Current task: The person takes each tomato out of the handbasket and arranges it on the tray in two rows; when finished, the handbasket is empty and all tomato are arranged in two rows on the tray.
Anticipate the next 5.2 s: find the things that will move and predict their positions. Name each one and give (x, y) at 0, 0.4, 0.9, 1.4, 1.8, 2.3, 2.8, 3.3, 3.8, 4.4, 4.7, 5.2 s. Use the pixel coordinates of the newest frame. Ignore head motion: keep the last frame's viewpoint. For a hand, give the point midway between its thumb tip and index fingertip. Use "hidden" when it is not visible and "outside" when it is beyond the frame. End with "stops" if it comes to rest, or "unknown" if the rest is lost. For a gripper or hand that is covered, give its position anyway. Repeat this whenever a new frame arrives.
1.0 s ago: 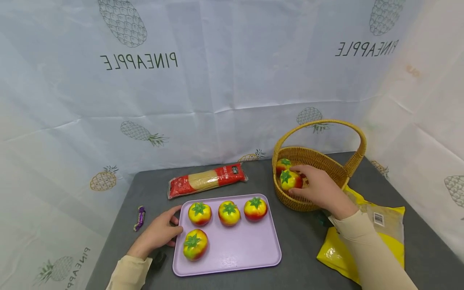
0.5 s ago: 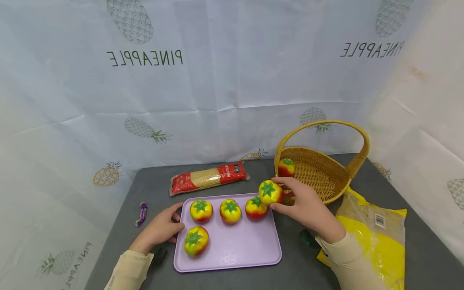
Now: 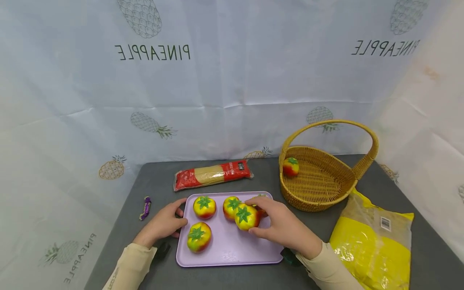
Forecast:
yellow and red tomato: (246, 217) (234, 232) (229, 239) (227, 240) (229, 239) (232, 238) stops
right hand: (247, 221) (233, 236) (228, 243) (225, 244) (230, 242) (233, 243) (236, 240) (241, 236) (244, 234) (248, 231) (250, 228) (262, 215)

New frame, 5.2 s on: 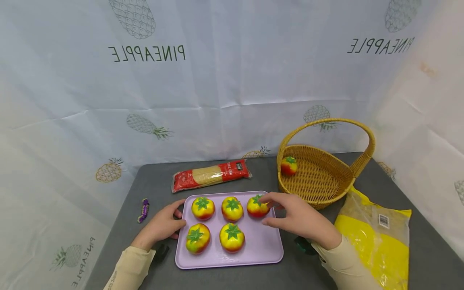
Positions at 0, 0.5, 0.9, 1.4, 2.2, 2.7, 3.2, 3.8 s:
yellow and red tomato: (289, 166) (289, 166) (289, 167) (290, 167) (290, 167) (294, 171) (297, 197) (268, 231)
right hand: (260, 215) (290, 174) (293, 165) (293, 164) (290, 165) (296, 170) (298, 198) (267, 235)

